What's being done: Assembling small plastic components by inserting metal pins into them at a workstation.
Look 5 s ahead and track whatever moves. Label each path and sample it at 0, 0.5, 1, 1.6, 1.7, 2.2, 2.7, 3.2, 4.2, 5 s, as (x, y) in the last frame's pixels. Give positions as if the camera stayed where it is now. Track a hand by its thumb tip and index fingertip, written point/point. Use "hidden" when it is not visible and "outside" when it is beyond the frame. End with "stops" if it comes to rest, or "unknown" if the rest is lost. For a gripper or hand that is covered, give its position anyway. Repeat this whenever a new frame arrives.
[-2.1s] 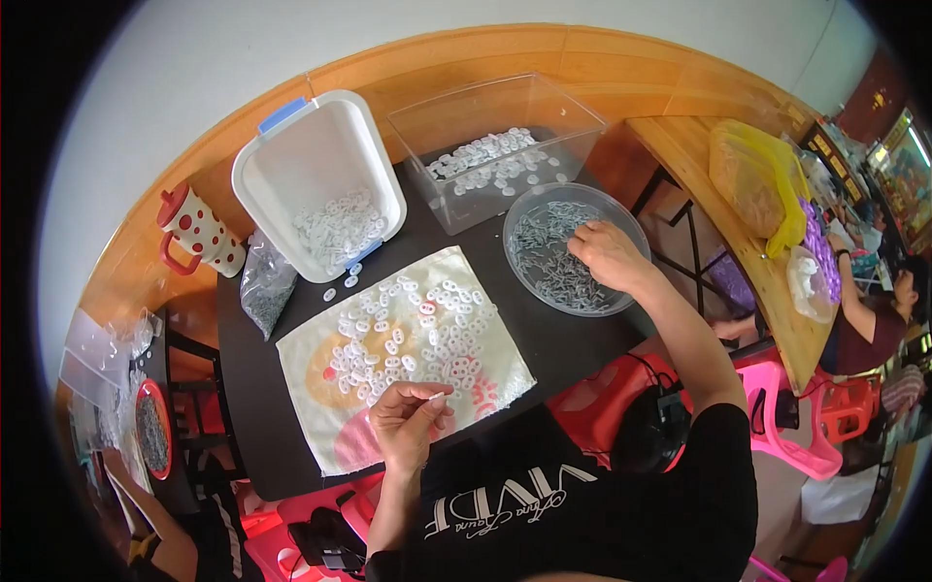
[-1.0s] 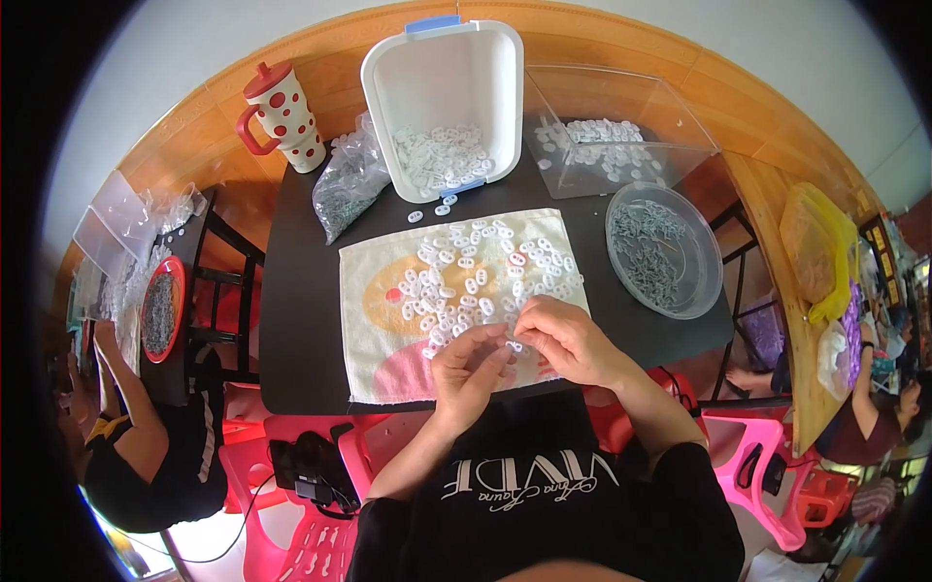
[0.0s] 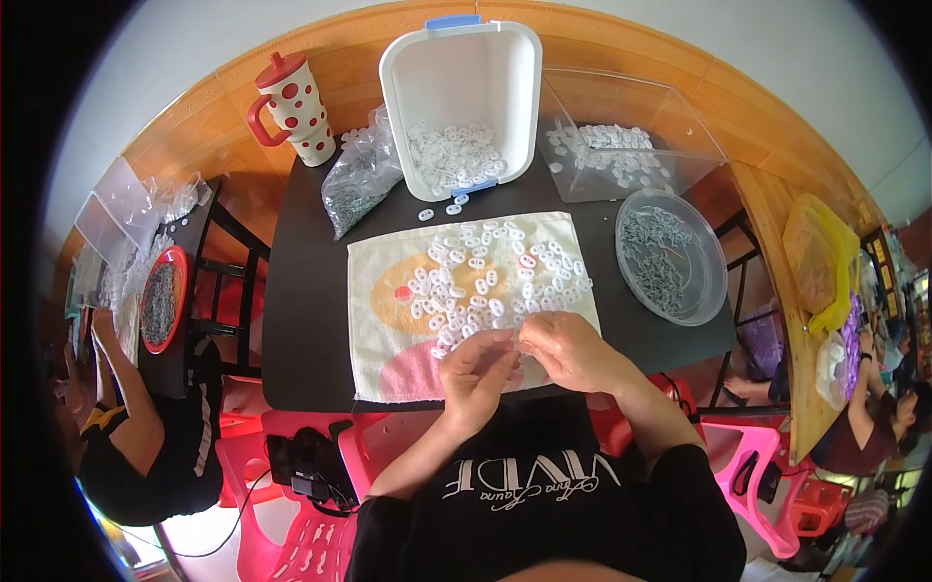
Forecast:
white oval plastic cap piece: hidden hidden hidden (560, 330) (540, 331) (525, 336) (520, 342) (517, 347) hidden hidden
left hand: (511, 355)/(510, 332) (512, 357)/(512, 335) (504, 354)/(506, 328) (509, 356)/(514, 332) (509, 358)/(515, 332) (511, 358)/(516, 327) (510, 355)/(514, 329) (509, 358)/(511, 337) (541, 366)/(556, 356) (546, 373)/(575, 336)
right hand: (523, 352)/(529, 349) (534, 343)/(525, 331) (590, 328)/(585, 320) (561, 337)/(559, 329) (547, 334)/(542, 329) (535, 336)/(529, 330) (527, 355)/(521, 331) (522, 359)/(521, 338) (573, 380)/(571, 373) (570, 385)/(569, 379)

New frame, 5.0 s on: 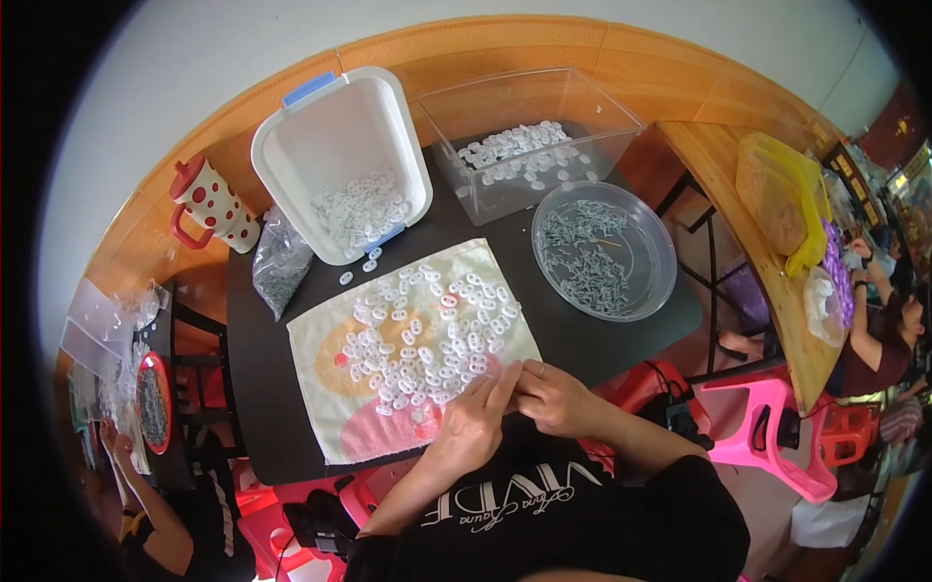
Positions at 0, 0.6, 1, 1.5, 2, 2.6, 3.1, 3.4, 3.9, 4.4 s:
white oval plastic base piece: hidden hidden hidden hidden hidden (419, 383) (452, 366) (448, 385) (450, 386) (467, 382)
left hand: (496, 405)/(512, 364) (483, 397)/(495, 371) (443, 412)/(440, 389) (399, 402)/(395, 381) (411, 405)/(406, 391) (405, 398)/(396, 375) (414, 378)/(413, 363) (442, 383)/(448, 370) (436, 376)/(443, 373) (453, 378)/(458, 374)
right hand: (525, 410)/(521, 406) (559, 159)/(557, 158) (494, 345)/(481, 331) (491, 385)/(483, 380) (432, 369)/(416, 363) (435, 381)/(427, 378) (457, 367)/(462, 373) (465, 383)/(459, 385) (624, 279)/(627, 273) (650, 278)/(644, 276)

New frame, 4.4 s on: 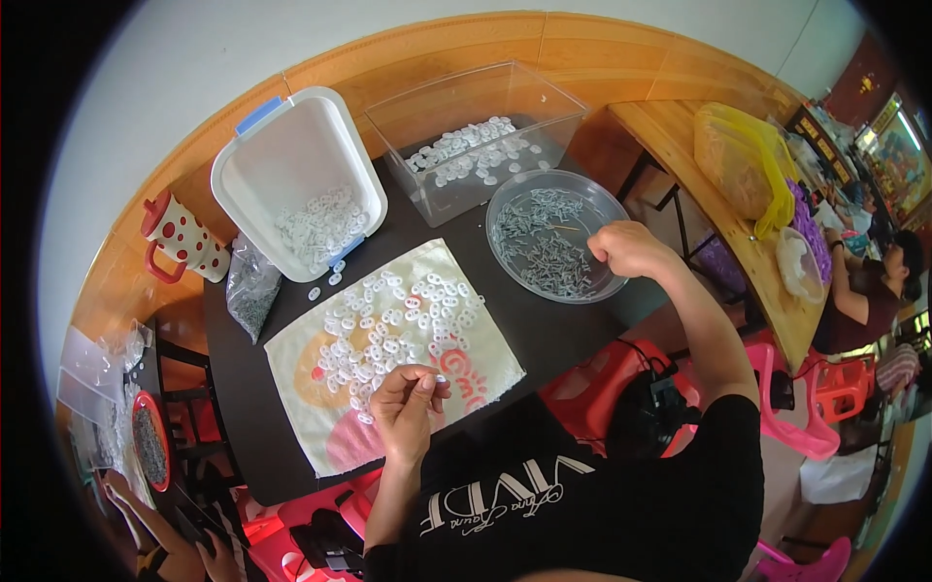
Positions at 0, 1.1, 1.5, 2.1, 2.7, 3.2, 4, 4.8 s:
small metal pin: hidden (584, 241) (437, 362) (436, 368) (441, 374) (440, 375) (440, 374) hidden
white oval plastic cap piece: hidden hidden hidden hidden hidden (458, 343) (435, 357) (444, 373)
left hand: (425, 376)/(430, 372) (433, 375)/(433, 358) (438, 378)/(428, 351) (443, 384)/(426, 349) (436, 385)/(435, 369) (435, 388)/(434, 374) (444, 392)/(436, 364) (443, 389)/(434, 362)
right hand: (614, 257)/(607, 256) (592, 244)/(585, 239) (455, 362)/(451, 362) (452, 374)/(449, 371) (493, 336)/(485, 332) (477, 354)/(469, 343) (453, 366)/(438, 359) (458, 379)/(436, 367)

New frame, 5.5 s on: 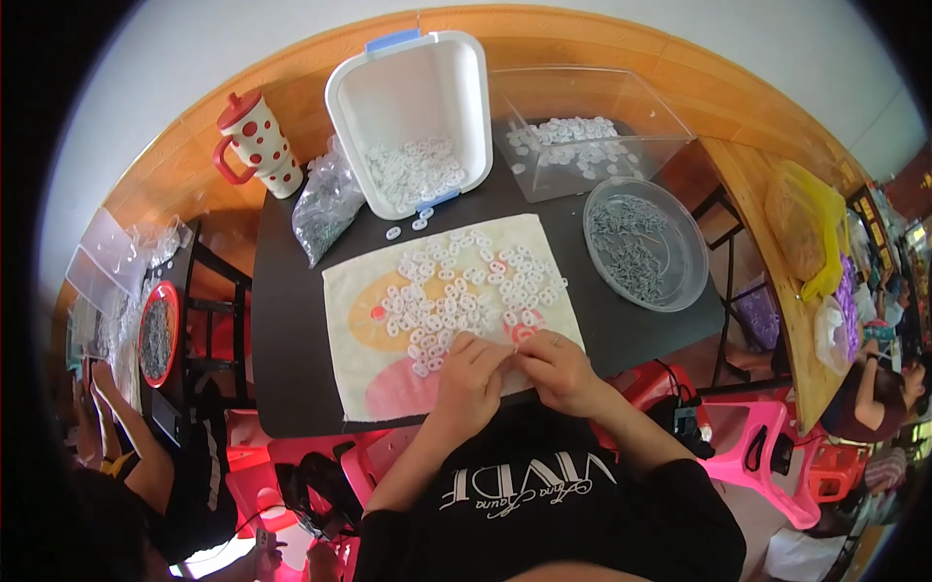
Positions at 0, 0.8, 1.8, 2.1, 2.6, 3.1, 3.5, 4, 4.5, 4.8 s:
white oval plastic base piece: hidden hidden (543, 321) (603, 122) hidden hidden hidden hidden hidden hidden
white oval plastic cap piece: hidden hidden (543, 319) (603, 122) hidden hidden hidden hidden hidden hidden
white oval plastic base piece: hidden hidden hidden hidden hidden hidden hidden hidden (460, 342) (481, 341)
left hand: (497, 367)/(510, 348) (493, 375)/(505, 364) (492, 373)/(501, 350) (476, 380)/(486, 356) (444, 357)/(435, 320) (423, 360)/(422, 330) (429, 360)/(428, 341) (427, 360)/(427, 341) (460, 348)/(459, 339) (473, 339)/(478, 338)
right hand: (532, 373)/(517, 358) (527, 383)/(522, 374) (551, 322)/(550, 309) (609, 132)/(605, 124) (479, 336)/(453, 312) (494, 319)/(470, 300) (486, 314)/(471, 303) (480, 316)/(474, 311) (471, 343)/(465, 347) (537, 315)/(534, 310)

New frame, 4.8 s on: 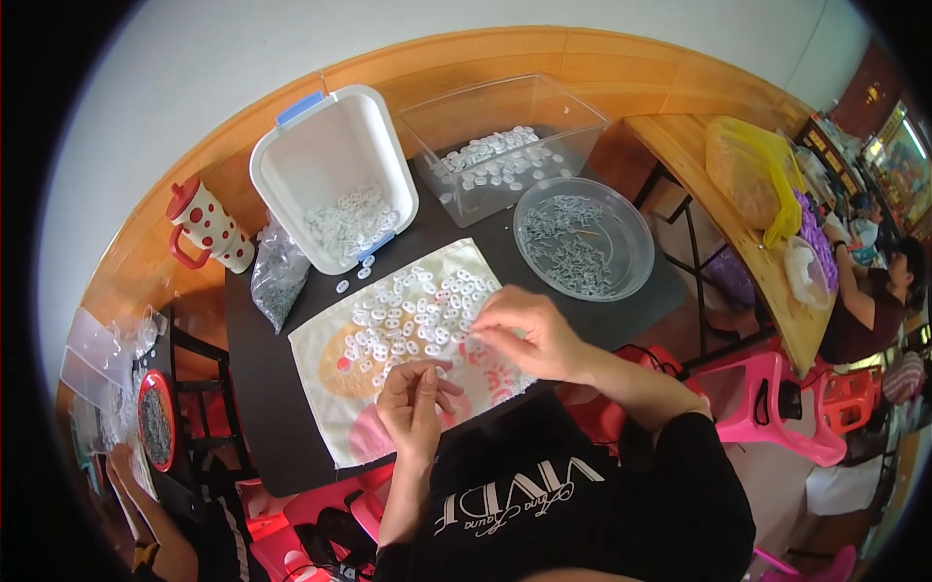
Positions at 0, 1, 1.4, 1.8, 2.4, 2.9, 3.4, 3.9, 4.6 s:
small metal pin: hidden hidden (553, 243) (438, 365) stops
left hand: (429, 370)/(434, 368) (434, 381)/(437, 365) stops
right hand: (482, 334)/(476, 331) (585, 231)/(573, 227) (560, 247)/(554, 246) (453, 364)/(450, 363) (451, 368)/(449, 365) (451, 367)/(450, 364) (451, 378)/(450, 374) (456, 359)/(447, 353) (450, 367)/(435, 363)

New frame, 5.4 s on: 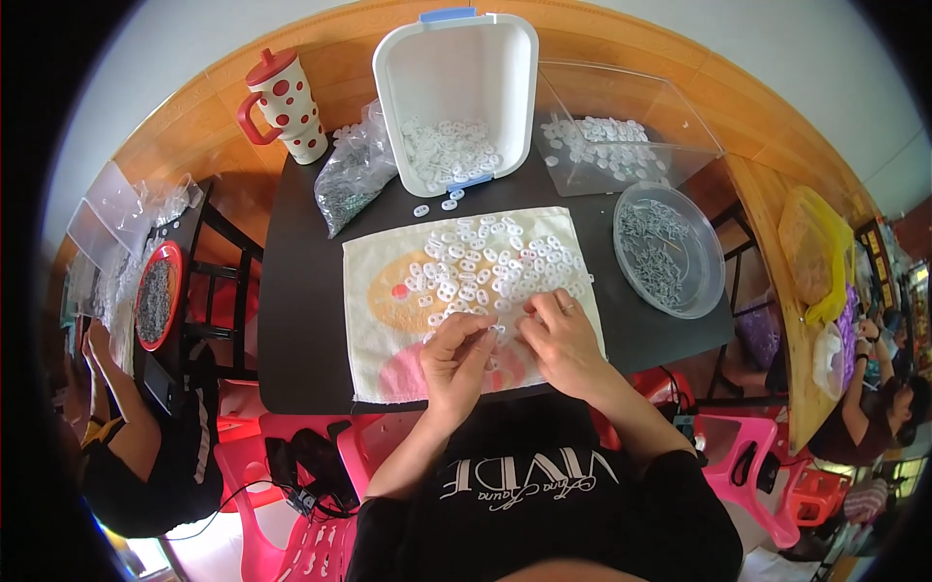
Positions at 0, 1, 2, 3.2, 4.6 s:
white oval plastic base piece: (497, 330) (526, 339) (529, 343) hidden hidden
small metal pin: (494, 327) (523, 336) hidden hidden hidden
white oval plastic cap piece: hidden (540, 318) (529, 340) hidden hidden
left hand: (487, 336)/(492, 320) (517, 348)/(524, 317) (518, 353)/(524, 329) (495, 366)/(512, 353) (476, 360)/(474, 319)
right hand: (532, 336)/(525, 326) (545, 319)/(538, 311) (540, 340)/(531, 332) (530, 376)/(527, 367) (565, 276)/(560, 247)

